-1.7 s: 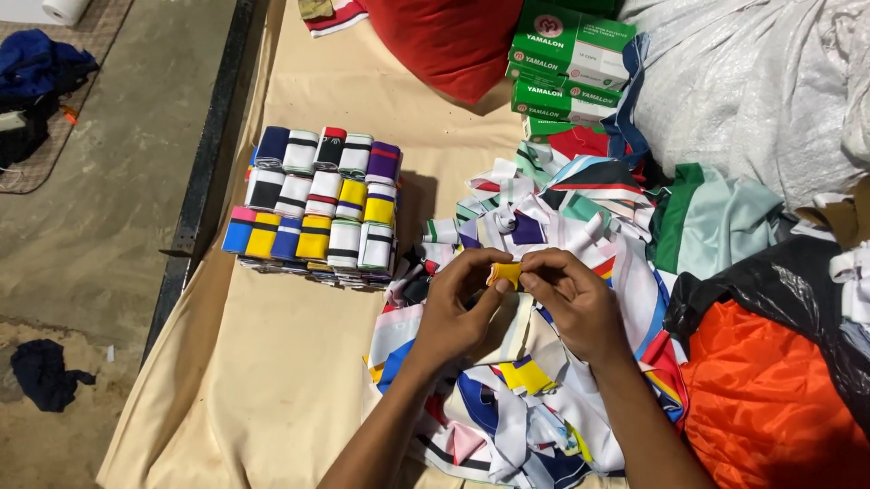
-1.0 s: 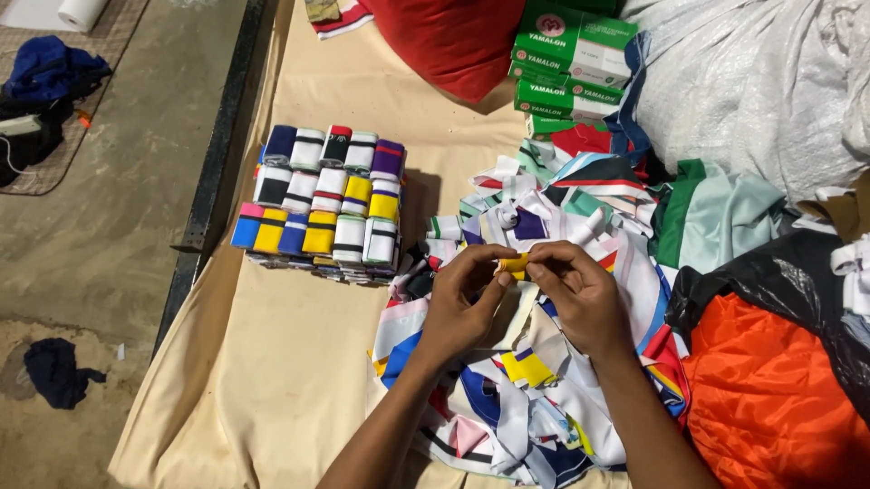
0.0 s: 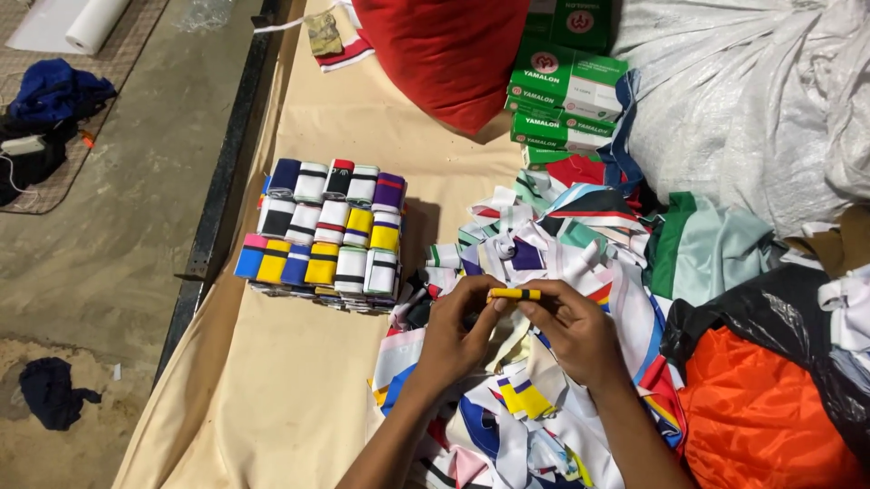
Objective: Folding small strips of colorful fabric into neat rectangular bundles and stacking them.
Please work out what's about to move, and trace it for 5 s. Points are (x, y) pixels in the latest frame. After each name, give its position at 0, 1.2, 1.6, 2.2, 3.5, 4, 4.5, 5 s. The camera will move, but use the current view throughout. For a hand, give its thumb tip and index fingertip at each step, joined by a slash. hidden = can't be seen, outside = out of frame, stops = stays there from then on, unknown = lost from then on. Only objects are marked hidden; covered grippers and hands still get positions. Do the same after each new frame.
left hand: (500, 302)/(504, 285) (524, 320)/(497, 256) (507, 307)/(510, 288) (506, 307)/(500, 272) (499, 294)/(500, 277) (497, 292)/(492, 266) (498, 300)/(500, 281) (505, 302)/(494, 264)

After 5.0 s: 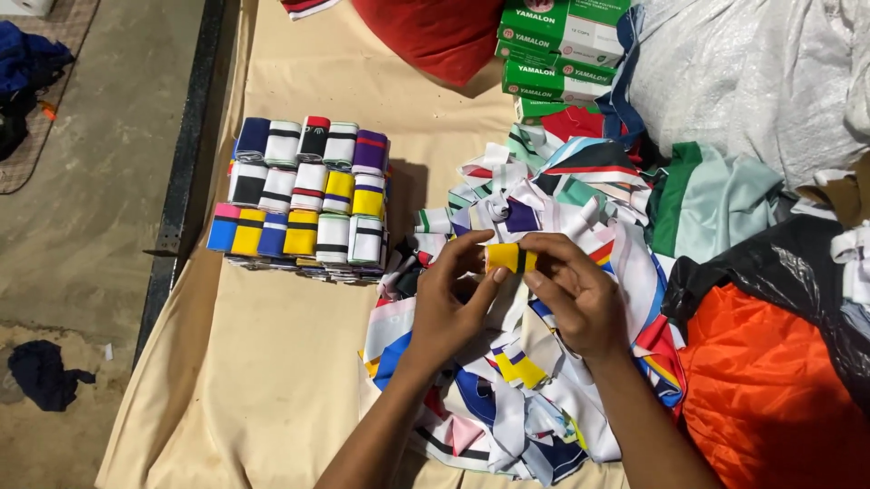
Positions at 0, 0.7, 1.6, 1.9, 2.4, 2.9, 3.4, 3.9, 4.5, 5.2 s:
yellow fabric strip with black stripe: (510, 258) (508, 265) (502, 263) (510, 258) (509, 265) (508, 257) (492, 257) (355, 177) (358, 191) (360, 184)
left hand: (501, 272)/(489, 232) (491, 270)/(493, 241) (498, 271)/(494, 250) (500, 275)/(496, 254) (476, 262)/(491, 238) (499, 270)/(491, 232) (490, 266)/(486, 246) (305, 238)/(288, 214) (377, 253)/(360, 221) (389, 231)/(364, 205)
right hand: (532, 275)/(523, 245) (522, 276)/(517, 257) (518, 281)/(511, 260) (535, 271)/(525, 250) (535, 275)/(522, 250) (530, 271)/(531, 232) (509, 271)/(515, 231) (367, 171)/(363, 134) (365, 189)/(365, 179) (509, 227)/(501, 218)

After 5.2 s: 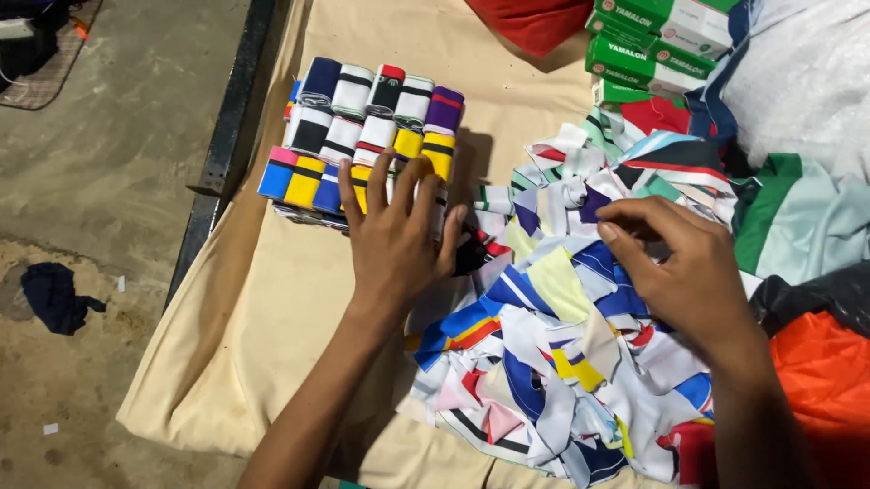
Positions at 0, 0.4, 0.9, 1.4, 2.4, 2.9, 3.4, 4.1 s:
left hand: (464, 209)/(439, 177) (452, 205)/(437, 184) (450, 208)/(445, 175) (460, 208)/(447, 160) (457, 211)/(445, 163) (463, 214)/(448, 166) (564, 314)/(558, 237) (622, 279)/(616, 220)
right hand: (605, 227)/(598, 216) (461, 175)/(458, 172) (453, 174)/(445, 162) (464, 181)/(454, 170) (474, 185)/(453, 166) (488, 178)/(467, 164) (579, 255)/(576, 234) (773, 224)/(757, 216)

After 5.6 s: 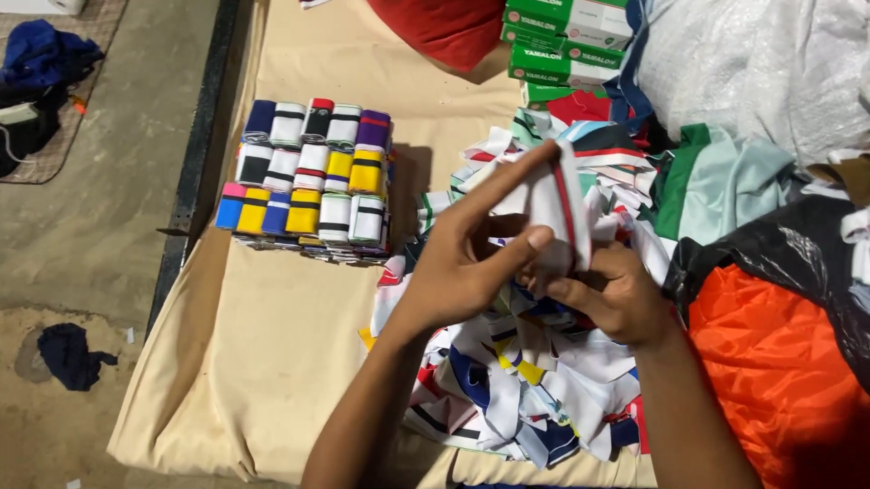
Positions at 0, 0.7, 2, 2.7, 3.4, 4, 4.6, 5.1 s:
white fabric strip with red and black stripe: (560, 211) (564, 259) (553, 262) (533, 247) (531, 265) (526, 262) (522, 253) (522, 248)
left hand: (547, 226)/(553, 147) (475, 265)/(540, 202) (505, 268)/(525, 246) (521, 265)/(524, 236) (513, 255)/(518, 249) (507, 252)/(512, 255) (510, 254)/(510, 246) (513, 261)/(512, 245)
right hand: (551, 285)/(540, 284) (565, 321)/(528, 322) (542, 278)/(522, 266) (540, 262)/(535, 252) (542, 255)/(538, 258) (533, 253)/(524, 256) (534, 254)/(526, 259) (534, 259)/(530, 253)

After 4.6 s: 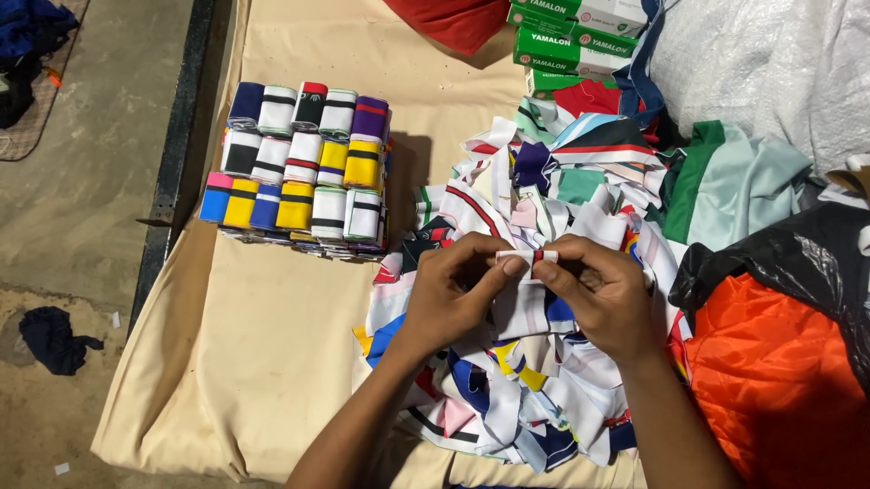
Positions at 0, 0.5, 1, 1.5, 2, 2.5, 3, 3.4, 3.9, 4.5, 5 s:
white fabric strip with red and black stripe: (529, 259) (529, 253) (523, 272) (525, 256) (530, 244) (526, 269) (526, 248) stops
left hand: (517, 261)/(517, 252) (520, 269)/(519, 251) (499, 258)/(520, 249) (511, 255)/(513, 244) (511, 262)/(509, 246) (496, 254)/(515, 246) (511, 253)/(509, 227) (519, 258)/(511, 232) (517, 254)/(514, 246) (517, 253)/(517, 233) (520, 256)/(518, 241)
right hand: (542, 261)/(533, 265) (540, 265)/(536, 257) (552, 266)/(541, 256) (557, 276)/(543, 219) (534, 253)/(528, 243) (540, 265)/(531, 249) (534, 269)/(533, 234) (534, 258)/(537, 238) (538, 255)/(531, 241) (535, 261)/(528, 247) (534, 263)/(527, 243)

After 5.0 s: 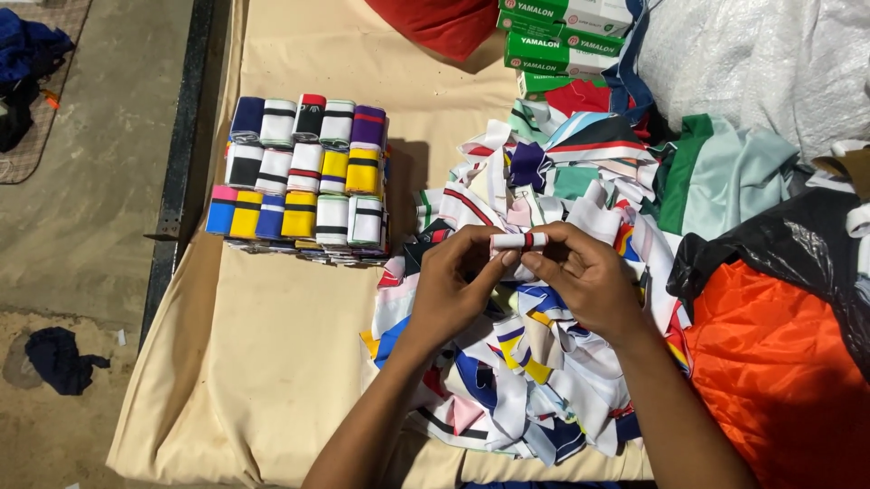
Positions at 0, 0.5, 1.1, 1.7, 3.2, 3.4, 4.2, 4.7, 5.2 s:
right hand: (528, 259)/(521, 240) (531, 255)/(524, 234) (532, 248)/(526, 237) (531, 251)/(522, 238) (532, 256)/(524, 239) (541, 255)/(534, 236) (528, 259)/(525, 243) (532, 260)/(531, 247) (545, 263)/(542, 247)

